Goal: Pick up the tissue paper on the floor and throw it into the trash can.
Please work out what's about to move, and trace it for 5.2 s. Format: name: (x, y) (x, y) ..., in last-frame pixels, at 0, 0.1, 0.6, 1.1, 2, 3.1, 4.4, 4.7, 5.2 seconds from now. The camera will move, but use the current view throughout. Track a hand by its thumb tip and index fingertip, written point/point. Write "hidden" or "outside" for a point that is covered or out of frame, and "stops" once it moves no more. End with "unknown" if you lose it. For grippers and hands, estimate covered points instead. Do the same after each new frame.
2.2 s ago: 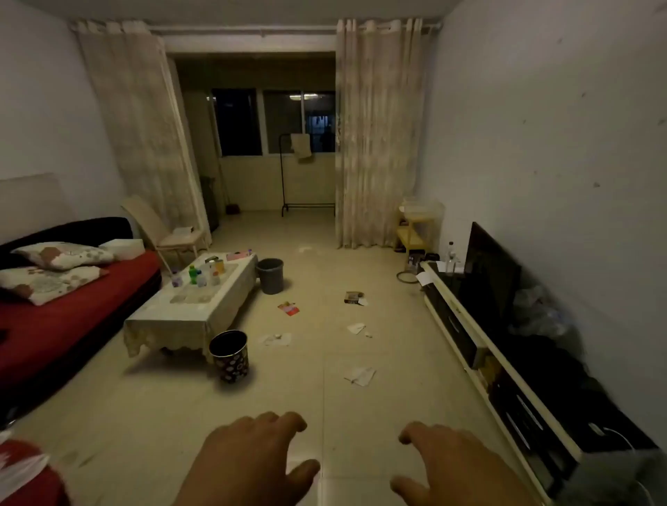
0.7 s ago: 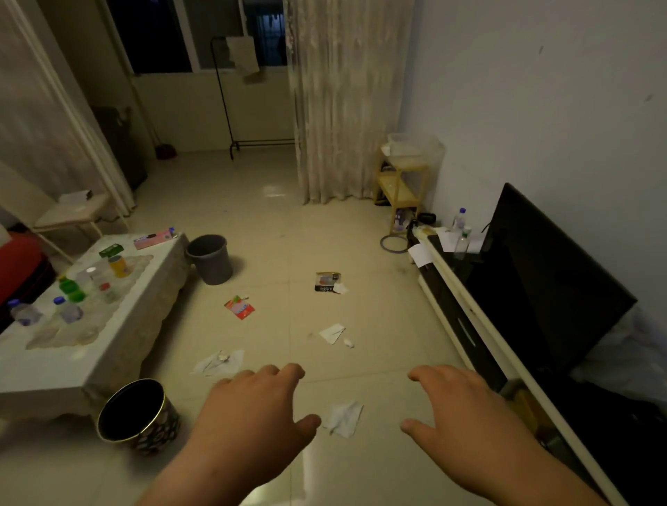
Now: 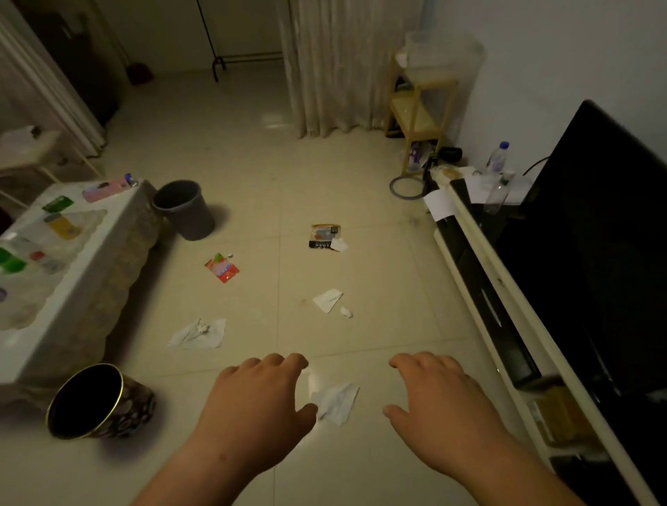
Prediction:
white tissue sheet: (336, 403) (336, 403) (336, 403) (336, 403) (331, 410) (341, 407) (81, 315) outside outside
left hand: (321, 398)/(312, 351) (325, 390)/(318, 351) (327, 390)/(325, 366) (333, 409)/(333, 385) (322, 411)/(324, 394) (320, 409)/(323, 387) outside outside outside
right hand: (383, 395)/(387, 353) (378, 384)/(381, 348) (350, 392)/(355, 370) (336, 406)/(341, 380) (334, 417)/(330, 397) (347, 410)/(346, 404) (62, 305)/(46, 293) outside outside

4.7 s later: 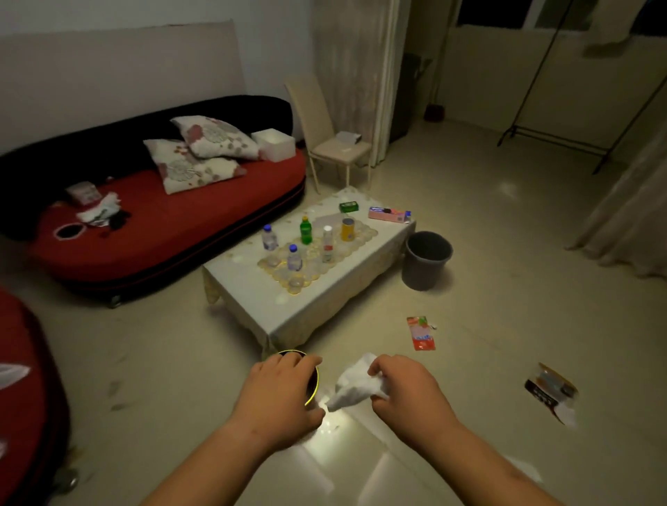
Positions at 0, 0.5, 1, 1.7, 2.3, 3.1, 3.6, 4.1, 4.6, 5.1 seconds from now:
white tissue sheet: (357, 383) (300, 326) (286, 346) (284, 378) (304, 384) stops
crumpled tissue wad: (376, 378) (376, 378) (376, 378) (376, 378) (376, 378) (376, 378) (376, 378) (373, 378) (387, 382) (400, 386)
left hand: (329, 405)/(323, 355) (276, 331)/(268, 312) (258, 342)/(254, 330) (264, 362)/(259, 353) (321, 341)/(315, 330) (394, 355)/(390, 339) (372, 377)/(373, 362) (365, 382)/(372, 367) (375, 390)/(380, 372) (371, 385)/(377, 385)
right hand: (377, 393)/(369, 370) (315, 321)/(308, 310) (290, 339)/(288, 332) (288, 365)/(290, 356) (343, 343)/(349, 336) (421, 360)/(428, 352) (383, 377)/(393, 371) (373, 381)/(377, 375) (388, 384)/(389, 382) (400, 387)/(402, 386)

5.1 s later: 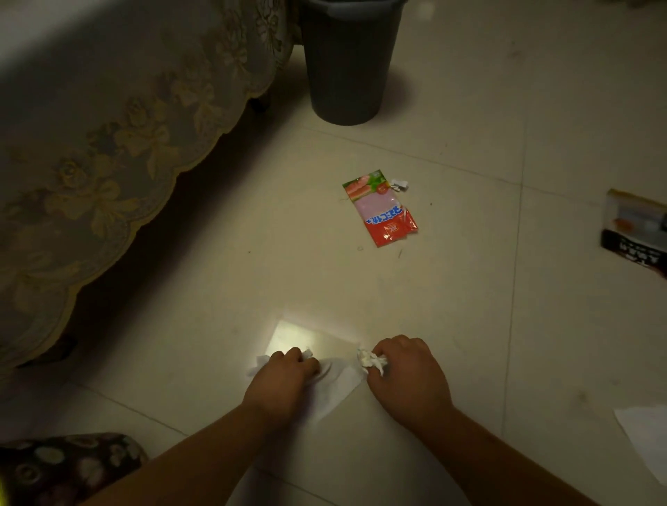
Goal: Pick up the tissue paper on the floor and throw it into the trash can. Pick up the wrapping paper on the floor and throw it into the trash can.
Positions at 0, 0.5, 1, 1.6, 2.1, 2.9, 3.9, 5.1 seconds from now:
thin white tissue sheet: (321, 382) (170, 311) outside outside hidden hidden hidden hidden
crumpled tissue wad: (371, 361) (279, 299) outside outside hidden hidden hidden hidden
folded white tissue: (646, 436) (646, 436) (646, 436) (646, 436) (646, 436) (646, 436) (646, 436) (657, 460)
left hand: (297, 379)/(313, 368) (136, 330)/(161, 297) outside outside unknown
right hand: (373, 369)/(376, 360) (274, 314)/(276, 302) outside outside outside unknown

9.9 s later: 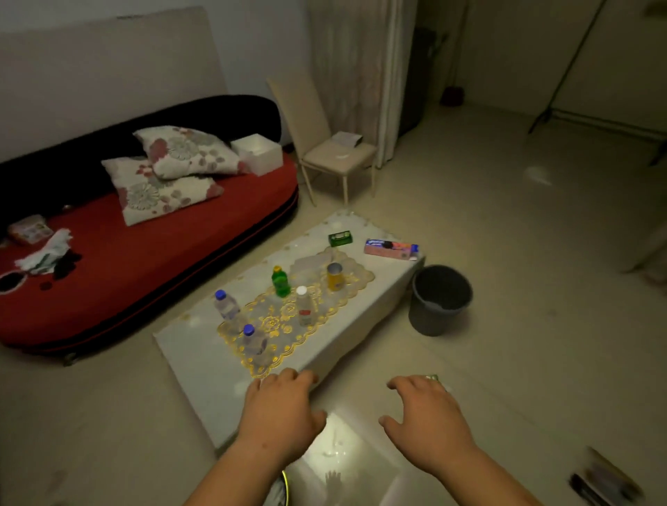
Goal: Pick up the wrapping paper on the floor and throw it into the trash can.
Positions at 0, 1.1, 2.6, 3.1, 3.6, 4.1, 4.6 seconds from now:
red snack wrapper: (431, 379) (431, 379) (432, 393) (471, 317) (453, 320) outside outside
small white paper scrap: (447, 389) (447, 389) (459, 387) (499, 310) (484, 286) (263, 394) (234, 449)
left hand: (325, 407)/(317, 374) (475, 365)/(466, 340) (439, 389)/(441, 369) (472, 315)/(476, 283) (440, 304)/(430, 253) (201, 472)/(174, 411) (207, 497)/(182, 465)
right hand: (380, 413)/(386, 379) (502, 365)/(505, 352) (459, 391)/(456, 382) (497, 315)/(493, 305) (483, 291)/(475, 282) (263, 406)/(255, 397) (230, 458)/(226, 452)

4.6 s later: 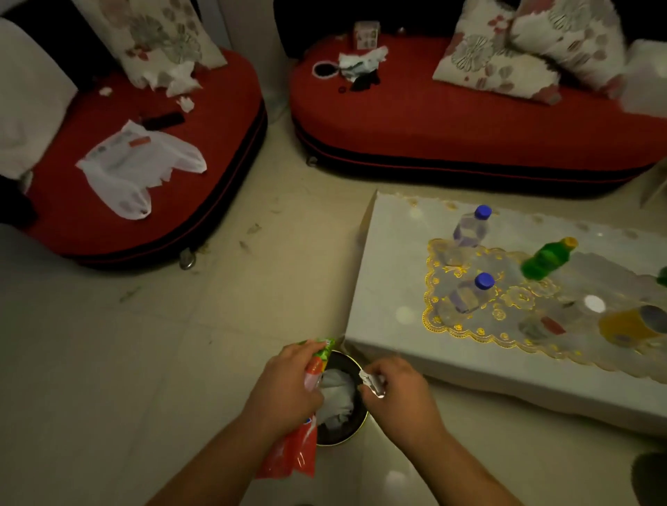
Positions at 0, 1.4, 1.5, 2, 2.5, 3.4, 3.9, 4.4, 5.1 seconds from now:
red snack wrapper: (302, 417) (342, 416) (342, 416) hidden hidden hidden hidden hidden hidden
left hand: (319, 394)/(324, 338) (318, 374)/(312, 338) (348, 373)/(345, 324) unknown
right hand: (362, 388)/(363, 375) (391, 389)/(396, 355) (442, 400)/(450, 346) unknown

